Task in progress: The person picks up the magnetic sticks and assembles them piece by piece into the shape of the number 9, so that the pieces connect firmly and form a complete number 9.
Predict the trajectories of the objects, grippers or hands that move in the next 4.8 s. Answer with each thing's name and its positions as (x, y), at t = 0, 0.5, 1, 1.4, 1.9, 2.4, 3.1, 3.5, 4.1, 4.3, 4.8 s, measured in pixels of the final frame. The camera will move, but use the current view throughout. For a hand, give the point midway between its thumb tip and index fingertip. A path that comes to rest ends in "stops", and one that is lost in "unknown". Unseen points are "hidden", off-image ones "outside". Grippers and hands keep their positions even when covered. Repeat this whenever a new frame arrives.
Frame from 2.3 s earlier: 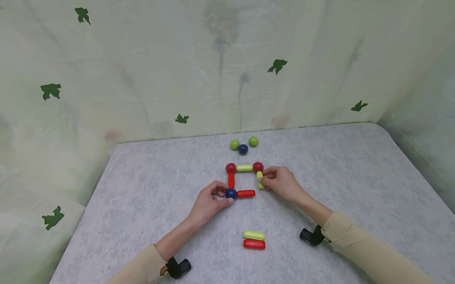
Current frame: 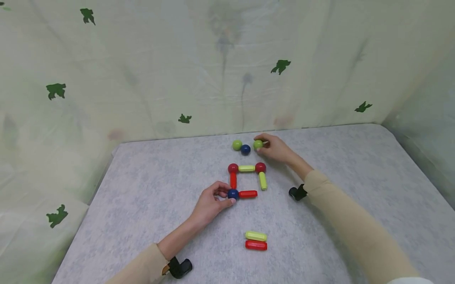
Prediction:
green magnetic ball: (258, 144) (259, 149) (264, 165) (266, 183) (265, 193) stops
right hand: (249, 145) (249, 150) (255, 166) (257, 184) (257, 197) (255, 198) (258, 183) (255, 182) stops

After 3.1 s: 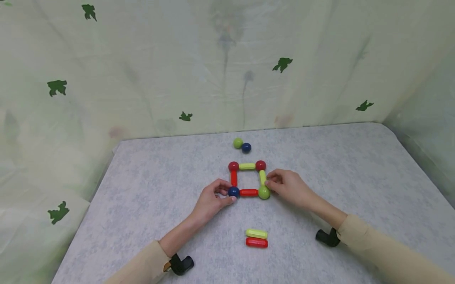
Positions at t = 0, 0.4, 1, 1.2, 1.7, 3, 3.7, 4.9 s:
yellow-green magnetic stick: (257, 234) (257, 234) (257, 234) (257, 234) (257, 234) (256, 234) (265, 216) (266, 206)
right hand: (259, 182) (256, 181) (256, 179) (256, 178) (256, 179) (246, 235) (255, 218) (259, 205)

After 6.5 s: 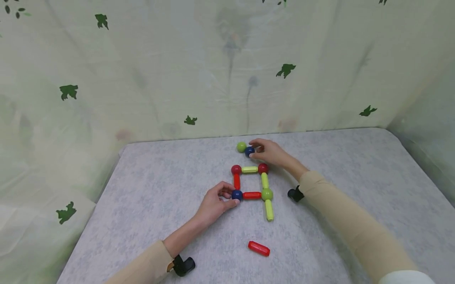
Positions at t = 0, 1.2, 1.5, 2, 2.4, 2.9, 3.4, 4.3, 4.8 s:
blue magnetic ball: (250, 151) (269, 174) (272, 191) (275, 218) (274, 226) stops
right hand: (242, 150) (260, 176) (263, 193) (267, 219) (266, 229) stops

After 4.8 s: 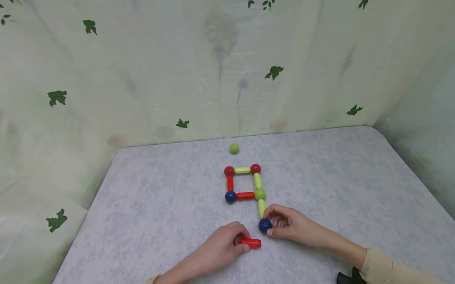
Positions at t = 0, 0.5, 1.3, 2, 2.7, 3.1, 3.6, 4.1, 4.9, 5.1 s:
red magnetic stick: (250, 243) (248, 228) stops
green magnetic ball: (234, 148) (234, 148) (234, 148) (234, 148) (234, 148) (234, 148) (234, 149) (227, 149) (223, 170) (221, 180)
left hand: (243, 244) (241, 229) (241, 228) (227, 186) (220, 154) (228, 148) (229, 149) (221, 149) (218, 171) (216, 181)

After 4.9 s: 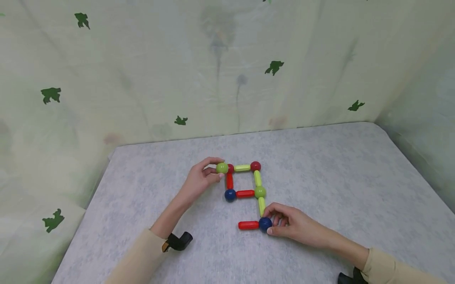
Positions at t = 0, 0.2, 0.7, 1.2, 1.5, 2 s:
green magnetic ball: (222, 168) (220, 179) (220, 209) (229, 225) stops
left hand: (217, 169) (215, 180) (216, 210) (225, 225) stops

